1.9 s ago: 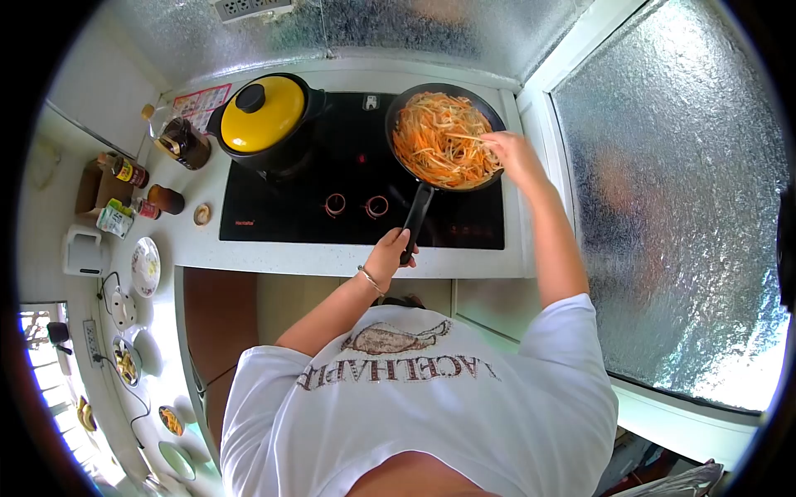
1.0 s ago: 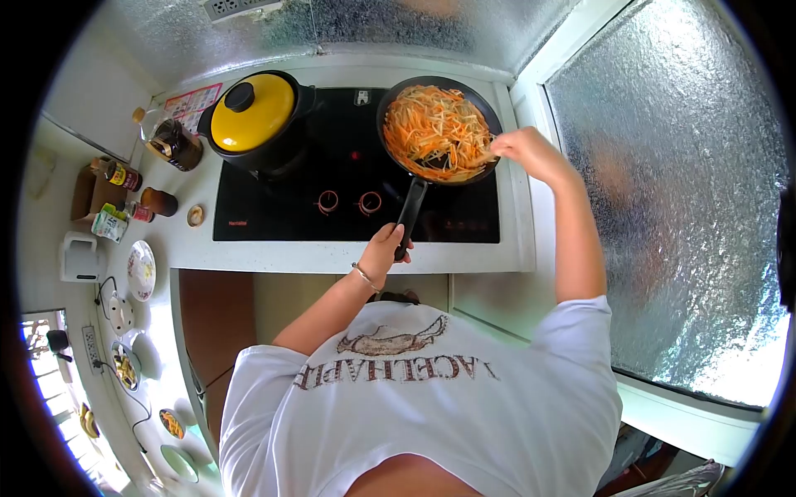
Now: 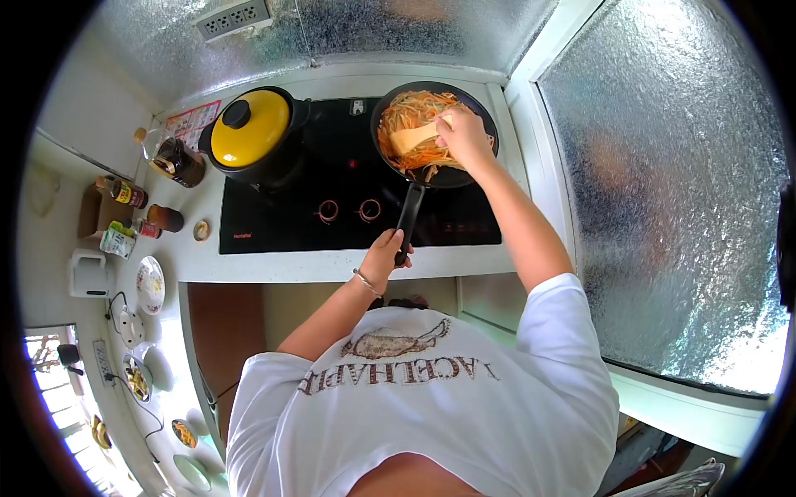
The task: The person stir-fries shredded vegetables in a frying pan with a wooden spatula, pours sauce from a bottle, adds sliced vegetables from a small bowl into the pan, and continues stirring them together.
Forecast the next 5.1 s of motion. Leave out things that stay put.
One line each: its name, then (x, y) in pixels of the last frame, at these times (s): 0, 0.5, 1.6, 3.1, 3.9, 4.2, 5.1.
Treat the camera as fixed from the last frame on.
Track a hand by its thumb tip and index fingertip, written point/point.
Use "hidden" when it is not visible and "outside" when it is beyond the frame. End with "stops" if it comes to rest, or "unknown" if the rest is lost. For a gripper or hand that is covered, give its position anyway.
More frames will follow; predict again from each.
wooden spatula: (418, 135) (466, 112) (438, 151) (466, 167) (496, 150) (467, 134) (478, 146)
right hand: (440, 121)/(439, 128) (494, 106)/(491, 108) (460, 150)/(455, 145) (496, 175)/(494, 169) (523, 121)/(521, 129) (508, 123)/(500, 125) (501, 156)/(498, 147)

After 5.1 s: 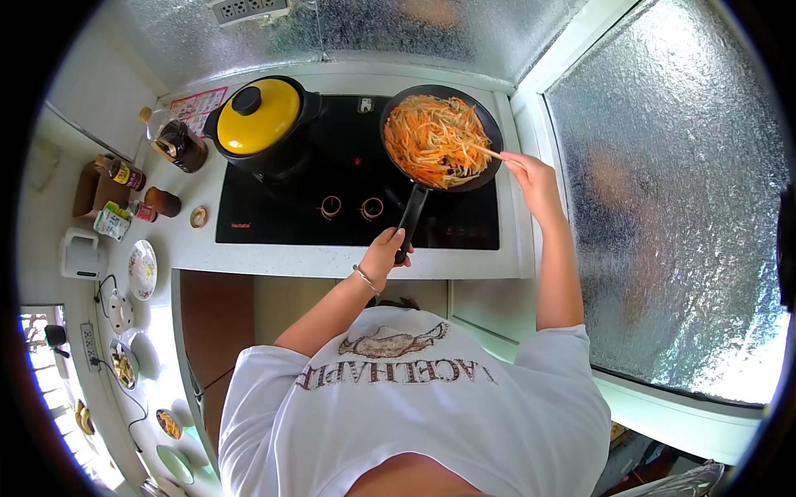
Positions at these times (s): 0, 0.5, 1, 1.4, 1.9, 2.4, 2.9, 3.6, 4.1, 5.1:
wooden spatula: (488, 152) (446, 163) (432, 144) (430, 142) (470, 125) (467, 150) (477, 142) (466, 169) (452, 150) (469, 147)
right hand: (510, 163)/(507, 154) (461, 185)/(459, 174) (443, 165)/(440, 156) (444, 164)/(439, 153) (485, 138)/(482, 128) (483, 165)/(479, 156) (492, 157)/(488, 148) (489, 168)/(486, 163) (467, 163)/(465, 154) (486, 170)/(480, 161)

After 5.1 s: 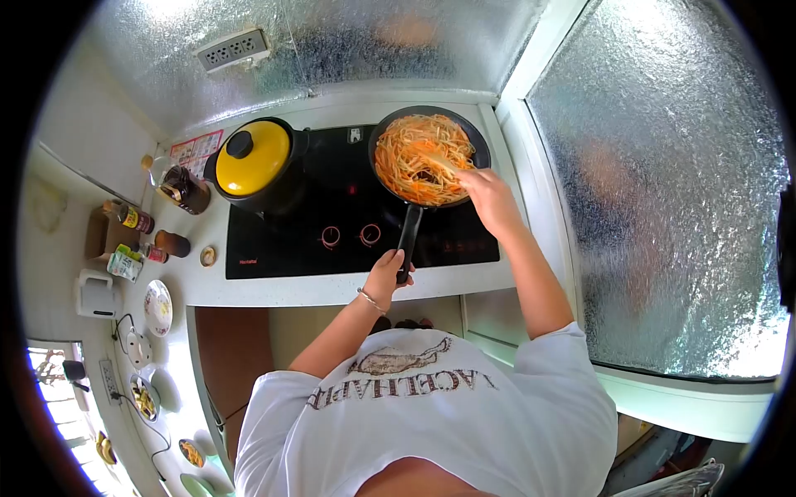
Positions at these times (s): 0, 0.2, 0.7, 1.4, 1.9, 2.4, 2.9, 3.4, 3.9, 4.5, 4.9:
wooden spatula: (448, 165) (442, 158) (459, 176) (446, 183) (448, 165) (450, 144) (444, 176) (447, 165) (457, 182) (429, 178) (441, 192)
right hand: (468, 185)/(461, 177) (456, 176)/(452, 168) (477, 188)/(473, 180) (464, 191)/(459, 185) (461, 184)/(457, 174) (465, 157)/(460, 147) (458, 190)/(455, 182) (467, 177)/(465, 171) (483, 184)/(479, 178) (445, 195)/(439, 184) (461, 211)/(456, 200)

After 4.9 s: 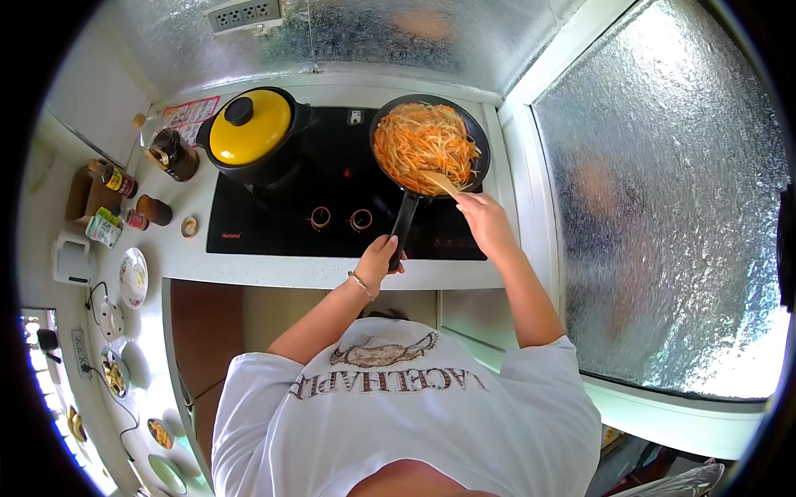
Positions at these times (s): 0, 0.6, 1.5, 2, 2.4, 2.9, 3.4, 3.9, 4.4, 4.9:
wooden spatula: (445, 185) (447, 166) (485, 176) (459, 118) (439, 126) (443, 133) (438, 135) (444, 166) (476, 156) (493, 144)
right hand: (463, 206)/(459, 195) (463, 198)/(458, 184) (503, 206)/(503, 194) (472, 130)/(471, 123) (456, 138)/(450, 133) (470, 138)/(468, 133) (469, 122)/(467, 124) (448, 150)/(447, 149) (494, 143)/(490, 144) (520, 140)/(517, 138)

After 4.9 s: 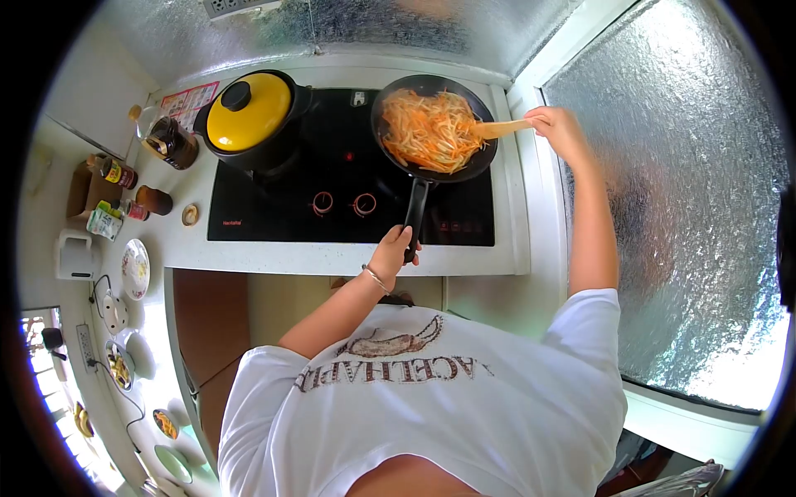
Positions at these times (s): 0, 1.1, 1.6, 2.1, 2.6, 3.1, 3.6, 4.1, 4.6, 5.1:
wooden spatula: (502, 128) (467, 139) (456, 168) (475, 166) (473, 169) (418, 199) (438, 179) (457, 141) (482, 162) (467, 195)
left hand: (411, 227)/(418, 238) (415, 232)/(422, 233) (410, 252)/(412, 241) (409, 273)/(406, 259) (330, 327)/(331, 308) (270, 358)/(273, 340) (240, 352)/(244, 338) (201, 325)/(206, 317) (130, 247)/(126, 244) (140, 206)/(134, 204)
right hand: (531, 124)/(529, 122) (482, 158)/(479, 149) (478, 190)/(474, 182) (506, 196)/(503, 186) (507, 187)/(505, 185) (441, 231)/(439, 217) (462, 203)/(457, 189) (474, 174)/(476, 164) (507, 205)/(505, 202) (469, 232)/(478, 221)

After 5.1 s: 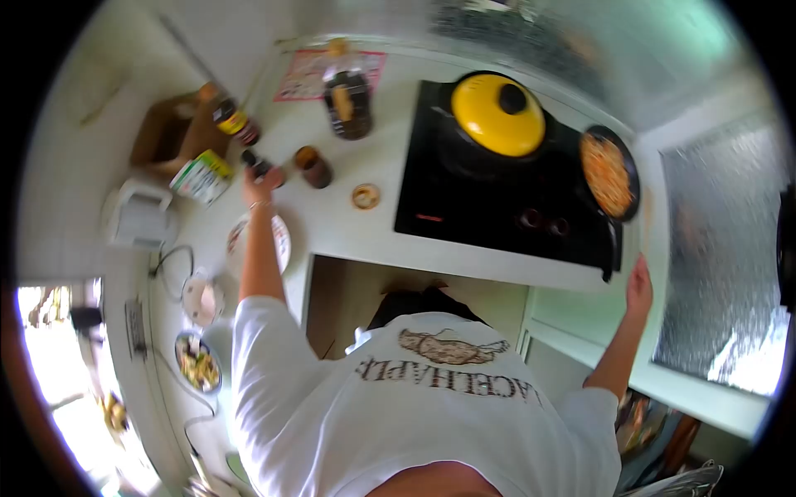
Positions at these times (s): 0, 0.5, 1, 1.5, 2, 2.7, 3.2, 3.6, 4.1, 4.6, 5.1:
wooden spatula: (641, 239) (639, 212) (679, 204) (684, 200) (657, 188) (671, 171) (705, 182) (682, 174) (674, 166) (684, 171) (676, 196)
small sauce bottle with red label and black cap: (266, 171) (226, 202) (625, 255) (655, 252) (638, 246) (641, 234) (663, 243) (656, 242) (642, 236) (651, 234) (623, 172)
left hand: (275, 170)/(260, 165) (239, 197)/(207, 188) (627, 267)/(623, 234) (654, 264)/(654, 243) (642, 254)/(641, 233) (648, 243)/(643, 220) (671, 252)/(667, 241) (667, 253)/(657, 237) (652, 248)/(646, 235) (656, 247)/(655, 227) (621, 183)/(620, 158)
right hand: (642, 266)/(642, 258) (640, 243)/(640, 234) (668, 237)/(665, 236) (671, 241)/(669, 233) (664, 222)/(665, 225) (669, 204)/(665, 211) (694, 224)/(685, 212) (686, 216)/(683, 221) (676, 206)/(670, 216) (689, 197)/(678, 215) (677, 224)/(668, 223)

